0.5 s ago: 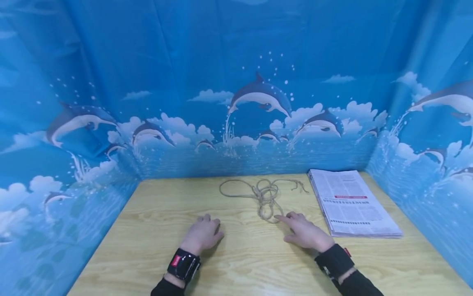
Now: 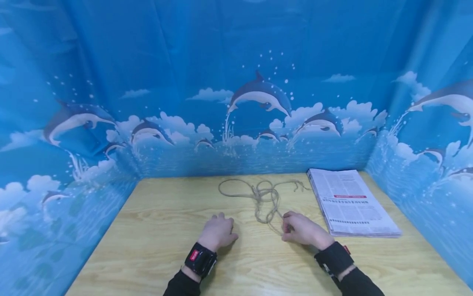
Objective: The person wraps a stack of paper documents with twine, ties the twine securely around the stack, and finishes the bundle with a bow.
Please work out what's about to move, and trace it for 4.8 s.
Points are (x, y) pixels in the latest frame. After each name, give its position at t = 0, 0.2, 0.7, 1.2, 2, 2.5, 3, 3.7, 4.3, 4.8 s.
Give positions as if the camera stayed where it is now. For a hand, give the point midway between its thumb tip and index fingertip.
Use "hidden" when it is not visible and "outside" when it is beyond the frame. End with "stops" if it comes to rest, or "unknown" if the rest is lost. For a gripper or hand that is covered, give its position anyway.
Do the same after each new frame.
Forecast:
length of beige twine: (258, 196) (258, 196) (257, 196) (257, 197) (243, 204) (229, 211) (231, 211) (232, 220) (250, 215) (250, 217)
left hand: (232, 233) (236, 231) (254, 231) (251, 231) (214, 223) (181, 217) (220, 212) (228, 219) (192, 200) (167, 213)
right hand: (283, 235) (289, 235) (289, 223) (287, 205) (321, 208) (342, 204) (282, 224) (289, 237) (330, 218) (353, 205)

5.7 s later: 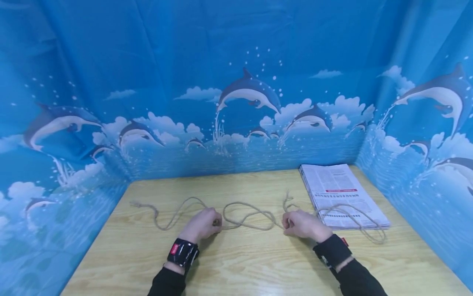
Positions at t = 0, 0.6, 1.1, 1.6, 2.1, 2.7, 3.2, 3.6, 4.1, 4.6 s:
length of beige twine: (244, 222) (239, 219) (240, 216) (247, 230) (247, 233) (247, 232) (257, 227) stops
left hand: (220, 230) (183, 222) (161, 221) (158, 224) (163, 223) (168, 217) (153, 228) (143, 231) (161, 225) (178, 233)
right hand: (285, 231) (308, 231) (334, 245) (348, 236) (328, 228) (332, 228) (395, 202) (402, 209) (359, 207) (329, 225)

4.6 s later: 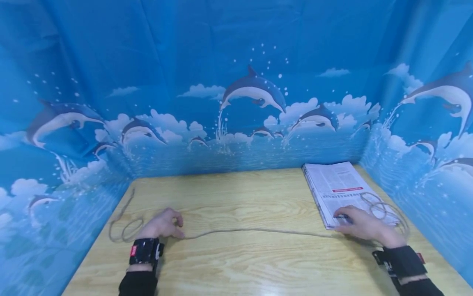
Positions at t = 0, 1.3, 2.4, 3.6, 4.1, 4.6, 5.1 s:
stack of newspapers: (350, 194) (350, 195) (336, 196) (296, 200) (281, 199) (270, 199) (268, 199)
left hand: (181, 231) (187, 231) (189, 231) (209, 223) (232, 224) (236, 219) (245, 218)
right hand: (333, 225) (352, 210) (363, 215) (315, 223) (300, 220) (292, 220) (289, 216)

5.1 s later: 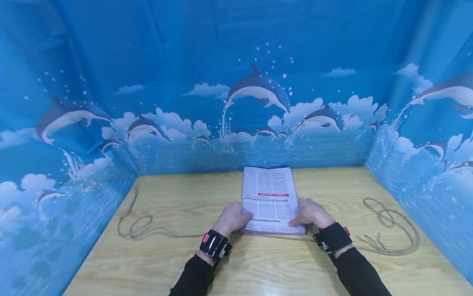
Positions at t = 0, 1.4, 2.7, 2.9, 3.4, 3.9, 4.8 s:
length of beige twine: (260, 235) (260, 235) (262, 227) (263, 226) (261, 223) (259, 218) (259, 216)
stack of newspapers: (271, 199) (264, 193) (263, 213) (264, 211) (261, 215) stops
left hand: (247, 218) (247, 198) (241, 221) (239, 224) (232, 226) (226, 219) (227, 213)
right hand: (292, 217) (284, 210) (279, 207) (280, 203) (280, 211) (285, 215) (287, 209)

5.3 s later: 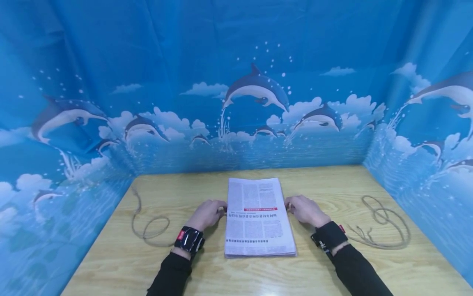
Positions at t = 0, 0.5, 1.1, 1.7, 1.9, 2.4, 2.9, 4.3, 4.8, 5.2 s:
length of beige twine: (258, 215) (257, 214) (256, 210) (256, 208) (258, 206) (257, 193) (255, 186) (253, 189) (252, 190) (250, 186)
left hand: (226, 213) (203, 210) (218, 193) (224, 196) (229, 195) (240, 188) (248, 182) (250, 193) (248, 203) (246, 196)
right hand: (285, 210) (297, 206) (288, 190) (295, 176) (288, 178) (271, 176) (259, 184) (253, 188) (254, 186) (253, 190)

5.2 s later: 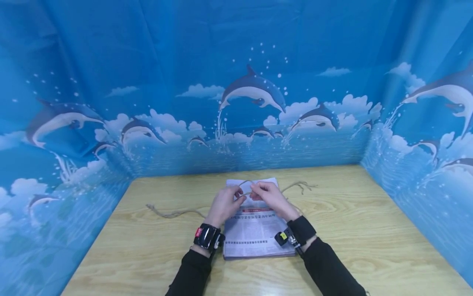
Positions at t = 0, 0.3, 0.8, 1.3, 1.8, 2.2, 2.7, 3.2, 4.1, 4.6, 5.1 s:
length of beige twine: (248, 187) (250, 187) (251, 192) (254, 189) (253, 189) (254, 191) (253, 200) stops
left hand: (243, 197) (249, 190) (242, 188) (225, 182) (203, 172) (148, 166) (155, 180) (214, 205) (169, 189) (222, 199) (232, 206)
right hand: (251, 191) (253, 191) (260, 182) (297, 166) (316, 161) (321, 161) (323, 162) (319, 162) (331, 161) (304, 183) (278, 204)

